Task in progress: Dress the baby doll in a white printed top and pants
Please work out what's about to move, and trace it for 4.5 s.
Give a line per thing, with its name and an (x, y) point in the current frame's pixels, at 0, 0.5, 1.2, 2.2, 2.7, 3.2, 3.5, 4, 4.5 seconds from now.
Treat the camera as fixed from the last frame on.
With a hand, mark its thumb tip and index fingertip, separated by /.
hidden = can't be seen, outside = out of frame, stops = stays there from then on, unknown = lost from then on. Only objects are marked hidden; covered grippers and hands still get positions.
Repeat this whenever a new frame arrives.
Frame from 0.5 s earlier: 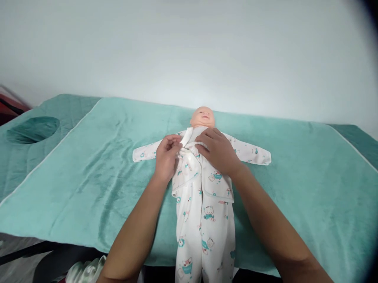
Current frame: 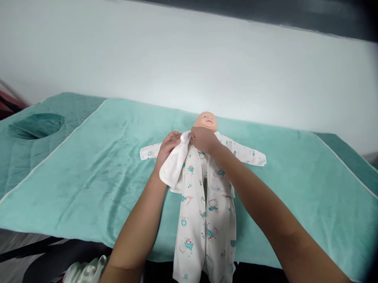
white printed baby pants: (205, 210) (206, 210) (206, 208) (207, 201) stops
left hand: (182, 142)/(178, 134) (181, 145)/(182, 136) (199, 143)/(202, 140) (194, 140)/(194, 138) (191, 146)/(194, 141) (187, 148)/(191, 147) (185, 144)/(186, 143) (187, 148)/(182, 154) (185, 172)/(200, 169)
right hand: (193, 140)/(193, 140) (189, 149)/(189, 145) (219, 145)/(217, 141) (214, 141)/(214, 140) (214, 142)/(216, 142) (216, 141)/(217, 143) (217, 139)/(218, 141) (224, 135)/(225, 133) (221, 139)/(222, 135)

